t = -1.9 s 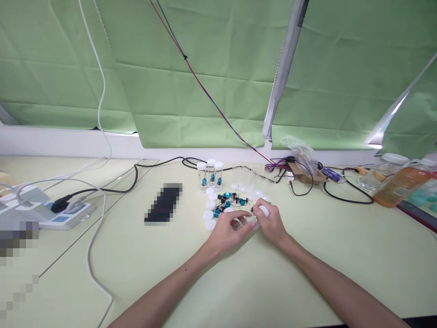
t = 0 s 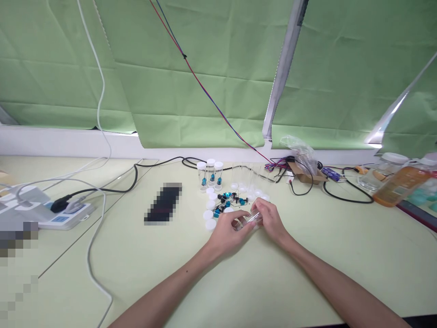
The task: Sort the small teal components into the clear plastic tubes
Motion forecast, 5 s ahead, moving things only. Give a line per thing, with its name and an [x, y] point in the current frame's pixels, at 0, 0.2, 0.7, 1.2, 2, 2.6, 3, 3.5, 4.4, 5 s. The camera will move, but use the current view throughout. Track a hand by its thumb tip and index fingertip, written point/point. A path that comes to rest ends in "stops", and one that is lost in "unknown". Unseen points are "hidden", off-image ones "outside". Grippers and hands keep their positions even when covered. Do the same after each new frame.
clear plastic tube with green component: [250, 220] [252, 215] [241, 209] [210, 185] [199, 183] stops
white tube cap: [259, 215] [260, 205] [246, 192] [212, 172] [198, 171] [202, 170] stops
small black component: hidden hidden [252, 209] [252, 209] [252, 210] [252, 210] [252, 209] [255, 206] [273, 210] [273, 210]
left hand: [256, 222]/[254, 220] [254, 216]/[254, 217] [244, 204]/[245, 206] [218, 188]/[211, 181] [205, 188]/[199, 183] [208, 190]/[195, 179] [226, 198]/[228, 191] [236, 217]/[241, 213] [235, 214]/[238, 201] [234, 210]/[234, 198]
right hand: [256, 203]/[255, 214] [264, 196]/[253, 203] [262, 198]/[250, 199] [258, 200]/[247, 206] [256, 201]/[249, 212] [255, 201]/[249, 212] [253, 201]/[249, 209] [248, 207]/[248, 204] [248, 213]/[243, 210] [247, 213]/[245, 216]

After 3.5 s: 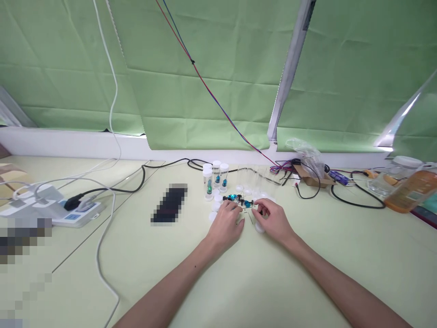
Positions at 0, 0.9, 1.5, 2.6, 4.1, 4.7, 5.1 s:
small black component: [260, 209] [279, 213] stops
left hand: [241, 218]/[246, 215] [240, 216]/[243, 202] [239, 212]/[239, 200] [241, 217]/[239, 211] [241, 218]/[240, 215] [241, 218]/[242, 223] [241, 218]/[241, 222]
right hand: [254, 209]/[253, 206] [254, 215]/[248, 212] [253, 215]/[250, 218] stops

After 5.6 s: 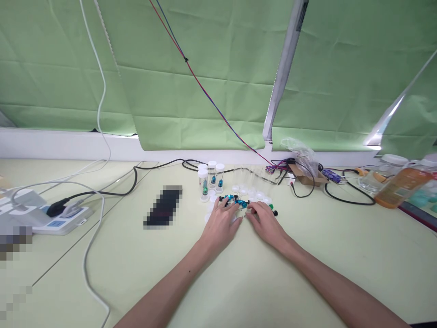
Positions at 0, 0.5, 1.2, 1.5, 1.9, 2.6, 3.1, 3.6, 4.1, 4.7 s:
small teal component: [243, 205] [246, 207] [243, 211] [241, 212] [230, 199] [224, 196] [220, 194] hidden hidden hidden
left hand: [240, 217]/[244, 210] [243, 222]/[251, 215] [242, 217]/[248, 211] [239, 214]/[247, 209] [234, 201]/[234, 196] [231, 197]/[227, 196] [227, 194]/[224, 191] [224, 194]/[223, 195] [226, 195]/[224, 196] [228, 196]/[227, 198]
right hand: [249, 212]/[247, 210] [249, 207]/[245, 207] [247, 212]/[245, 206] [247, 210]/[245, 206] [254, 204]/[250, 203] [237, 226]/[233, 225] [237, 225]/[232, 220] [250, 212]/[245, 204] [241, 216]/[237, 207] [238, 217]/[235, 208]

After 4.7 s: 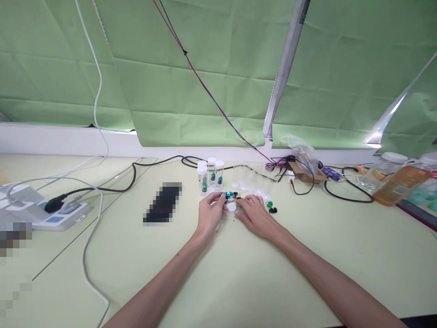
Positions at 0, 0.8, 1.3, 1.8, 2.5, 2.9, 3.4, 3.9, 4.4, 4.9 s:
right hand: [238, 214]/[235, 205] [236, 216]/[233, 208] [236, 216]/[231, 207] [234, 216]/[230, 207] [239, 209]/[234, 209] [240, 209]/[235, 207] [240, 210]/[237, 206] [239, 211]/[239, 210] [241, 210]/[240, 211] [244, 208]/[243, 210]

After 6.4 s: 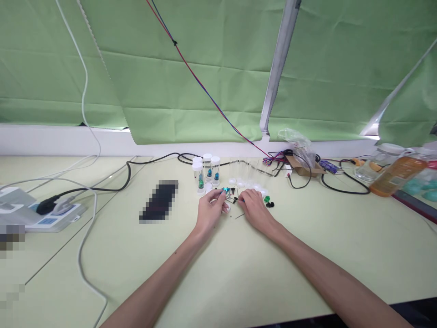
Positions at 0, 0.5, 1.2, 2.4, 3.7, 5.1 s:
small teal component: hidden hidden [226, 193] [228, 197] [231, 202] [235, 205]
left hand: [229, 191]/[227, 193] [235, 198]/[235, 199] [232, 194]/[229, 195] [232, 198]/[232, 194] [233, 204]/[239, 200] [237, 207]/[242, 203]
right hand: [241, 200]/[240, 204] [239, 201]/[238, 206] [241, 199]/[236, 196] [257, 191]/[255, 196] stops

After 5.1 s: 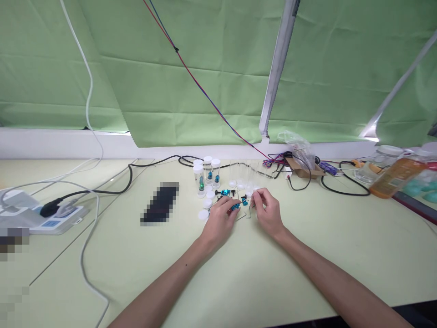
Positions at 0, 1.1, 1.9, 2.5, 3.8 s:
small teal component: [235, 207] [239, 211] [239, 215] hidden hidden
left hand: [237, 208]/[243, 204] [245, 213]/[246, 210] [245, 205]/[245, 212] [236, 197]/[235, 202] [230, 194]/[231, 198]
right hand: [255, 193]/[254, 200] [250, 196]/[245, 190] [249, 197]/[245, 187] [242, 207]/[240, 209] [236, 214]/[233, 216]

